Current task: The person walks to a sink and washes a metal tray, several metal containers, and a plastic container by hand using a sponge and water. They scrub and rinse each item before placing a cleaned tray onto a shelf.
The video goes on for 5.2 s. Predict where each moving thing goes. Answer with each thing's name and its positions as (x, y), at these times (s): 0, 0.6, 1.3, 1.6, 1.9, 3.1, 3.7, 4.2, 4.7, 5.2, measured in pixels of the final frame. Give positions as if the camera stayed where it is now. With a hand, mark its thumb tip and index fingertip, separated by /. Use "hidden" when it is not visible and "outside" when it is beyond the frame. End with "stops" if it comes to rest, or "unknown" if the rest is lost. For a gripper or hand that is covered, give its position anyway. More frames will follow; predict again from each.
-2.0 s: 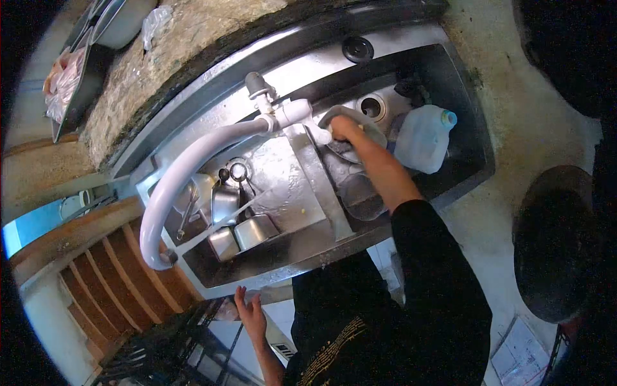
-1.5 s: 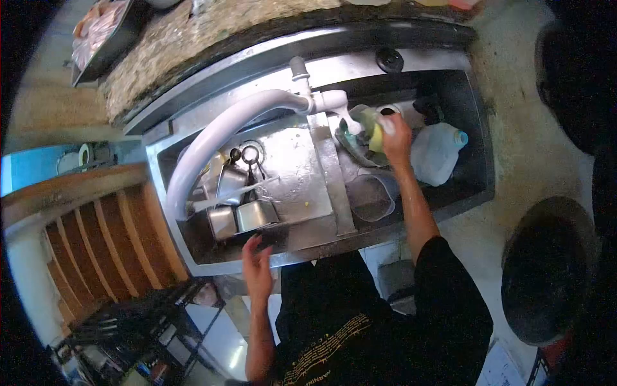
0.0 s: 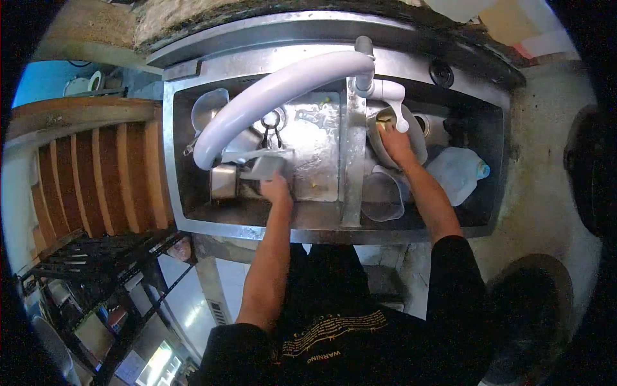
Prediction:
yellow sponge with steel scourer: (385, 124) (418, 138) (317, 160) (314, 168) hidden hidden (246, 185) (376, 149) (393, 107) (326, 171)
small square steel container: (269, 169) (295, 163) (311, 175) (304, 149) (282, 144) (260, 177) (311, 166) (295, 166) (292, 160) (292, 179)
left hand: (277, 170)/(274, 172) (316, 162)/(308, 151) (296, 169)/(289, 165) (297, 142)/(291, 130) (283, 129)/(282, 114) (228, 164)/(231, 157) (247, 173)/(260, 162) (312, 185)/(307, 165) (327, 165)/(314, 148) (287, 172)/(290, 166)
right hand: (385, 134)/(383, 124) (414, 155)/(419, 141) (311, 165)/(320, 155) (323, 158)/(327, 148) (281, 128)/(274, 129) (240, 143)/(230, 146) (235, 173)/(241, 153) (383, 148)/(390, 138) (412, 92)/(406, 84) (341, 157)/(344, 143)

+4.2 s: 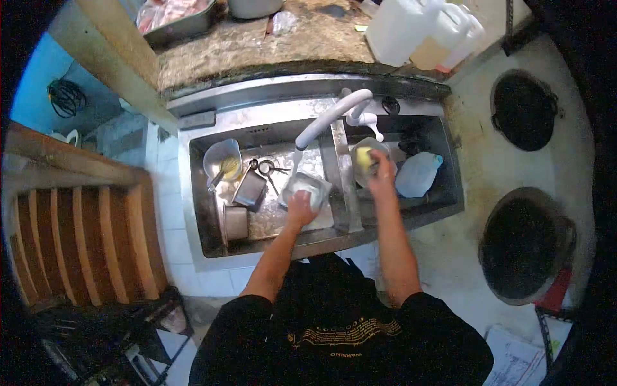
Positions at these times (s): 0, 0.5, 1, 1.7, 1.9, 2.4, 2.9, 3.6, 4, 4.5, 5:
yellow sponge with steel scourer: (366, 157) (376, 122) (337, 179) (284, 194) (290, 188) (287, 203) (306, 187) (285, 186) (290, 183) (290, 186) (302, 188)
small square steel container: (306, 191) (298, 191) (305, 202) (274, 229) (270, 224) (281, 237) (283, 223) (280, 231) (270, 205) (283, 227) (267, 202)
left hand: (317, 208)/(310, 193) (324, 193)/(310, 182) (295, 202)/(295, 198) (268, 198)/(261, 209) (262, 200)/(256, 209) (271, 198)/(268, 215) (242, 183)/(254, 189) (258, 202)/(259, 208) (251, 203)/(260, 197) (249, 207)/(254, 209) (244, 209)/(255, 200)
right hand: (372, 153)/(372, 149) (384, 111)/(380, 109) (347, 166)/(345, 158) (282, 193)/(286, 171) (282, 193)/(301, 166) (283, 202)/(294, 186) (299, 193)/(312, 168) (278, 197)/(282, 179) (292, 191)/(303, 172) (286, 196)/(291, 169) (295, 198)/(309, 180)

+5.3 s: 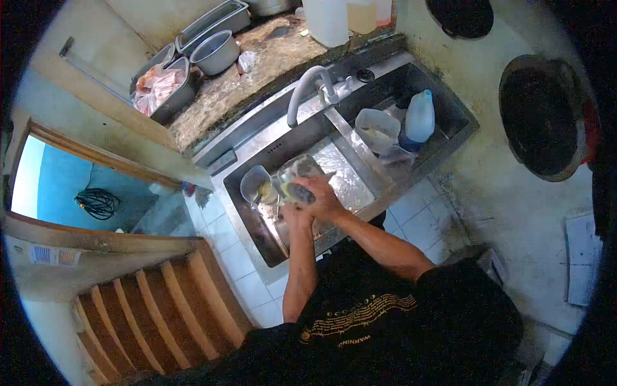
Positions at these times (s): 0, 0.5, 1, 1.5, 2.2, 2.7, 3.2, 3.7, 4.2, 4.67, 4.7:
yellow sponge with steel scourer: (298, 192) (320, 148) (306, 196) (310, 176) (293, 145) (334, 149) (363, 153) (378, 142) (341, 133) (316, 158) (317, 158)
small square steel container: (300, 179) (296, 179) (298, 176) (312, 166) (319, 166) (323, 156) (336, 181) (347, 199) stops
deep square steel container: (284, 197) (284, 197) (284, 197) (284, 197) (284, 197) (284, 197) (284, 197) (287, 190) (305, 172) (312, 181) (313, 183)
left hand: (287, 191)/(295, 181) (290, 195)/(301, 187) (283, 196)/(294, 191) (294, 185)/(299, 181) (296, 175)/(301, 171) (304, 170)/(299, 168) (320, 181)/(318, 186) (308, 195)/(301, 197) (296, 175)/(294, 181) (294, 179)/(294, 190) (292, 180)/(293, 189)
right hand: (301, 198)/(296, 180) (316, 156)/(327, 138) (315, 201)/(296, 189) (311, 188)/(310, 178) (301, 161)/(293, 149) (311, 176)/(314, 173) (362, 153)/(359, 146) (383, 147)/(382, 145) (342, 134)/(340, 125) (310, 159)/(312, 152) (309, 162)/(312, 154)

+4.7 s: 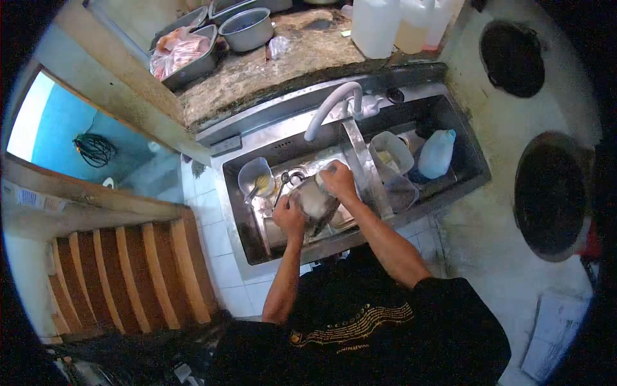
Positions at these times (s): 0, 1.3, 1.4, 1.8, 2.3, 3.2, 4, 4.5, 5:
yellow sponge with steel scourer: (326, 177) (313, 168) (307, 169) (305, 165) (302, 194) (298, 176) (320, 158) (296, 218) (290, 183)
deep square steel container: (314, 201) (302, 194) (307, 201) (291, 203) (277, 192) (287, 208) (292, 197) (295, 186) (308, 184)
left hand: (294, 192)/(293, 201) (272, 190)/(280, 186) (283, 194)/(285, 192) (263, 202)/(268, 191) (250, 196)/(258, 199) (258, 196)/(264, 186) (268, 186)/(282, 173) (265, 200)/(289, 193) (271, 202)/(290, 189)
right hand: (316, 179)/(321, 170) (308, 174)/(314, 164) (306, 172)/(312, 163) (300, 170)/(299, 155) (292, 196)/(298, 185) (292, 186)/(293, 169) (307, 164)/(323, 155) (296, 229)/(281, 222) (293, 202)/(292, 192)

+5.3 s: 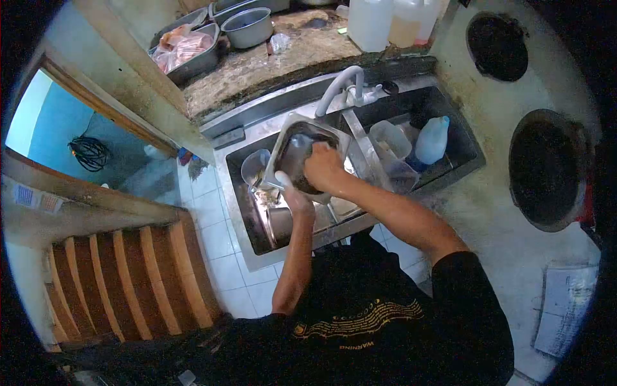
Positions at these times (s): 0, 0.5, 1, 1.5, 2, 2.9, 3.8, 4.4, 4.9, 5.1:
yellow sponge with steel scourer: (321, 150) (302, 142) (283, 167) (281, 160) (269, 157) (293, 112) (277, 120) (310, 131) (319, 185) (328, 157)
deep square steel container: (307, 156) (307, 152) (301, 150) (303, 152) (314, 152) (244, 142) (275, 154) (297, 156) (318, 160) (313, 180)
left hand: (279, 174)/(292, 162) (278, 168)/(289, 162) (267, 172)/(283, 162) (268, 173)/(283, 164) (289, 188)/(290, 180) (232, 173)/(233, 167) (261, 169)/(266, 169) (286, 175)/(283, 163) (305, 184)/(299, 184) (303, 198)/(300, 199)
right hand: (310, 169)/(313, 164) (305, 160)/(305, 149) (287, 176)/(292, 165) (278, 163)/(279, 154) (276, 171)/(272, 148) (294, 139)/(291, 130) (291, 137)/(274, 128) (324, 162)/(324, 154) (327, 190)/(328, 184) (338, 180)/(336, 173)

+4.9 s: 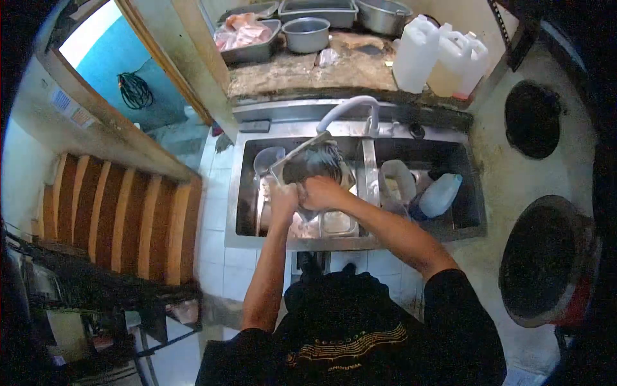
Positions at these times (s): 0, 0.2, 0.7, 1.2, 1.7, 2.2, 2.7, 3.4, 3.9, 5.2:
yellow sponge with steel scourer: (305, 192) (318, 170) (304, 164) (290, 158) (274, 156) (259, 170) (246, 163) (323, 147) (385, 214) (402, 173)
deep square steel container: (311, 170) (301, 185) (296, 171) (282, 170) (266, 165) (297, 165) (304, 172) (294, 180) (333, 220) (339, 229)
left hand: (292, 186)/(288, 184) (285, 196)/(285, 198) (273, 185)/(268, 179) (254, 175)/(263, 177) (233, 175)/(248, 170) (259, 187)/(260, 180) (260, 172)/(273, 172) (275, 192)/(280, 188) (316, 215)/(311, 214) (314, 187)/(309, 189)
right hand: (310, 198)/(314, 194) (319, 192)/(321, 186) (288, 196)/(295, 189) (300, 173)/(296, 159) (277, 171)/(281, 157) (255, 169)/(265, 169) (246, 175)/(249, 158) (320, 154)/(324, 149) (386, 211)/(390, 213) (397, 175)/(402, 171)

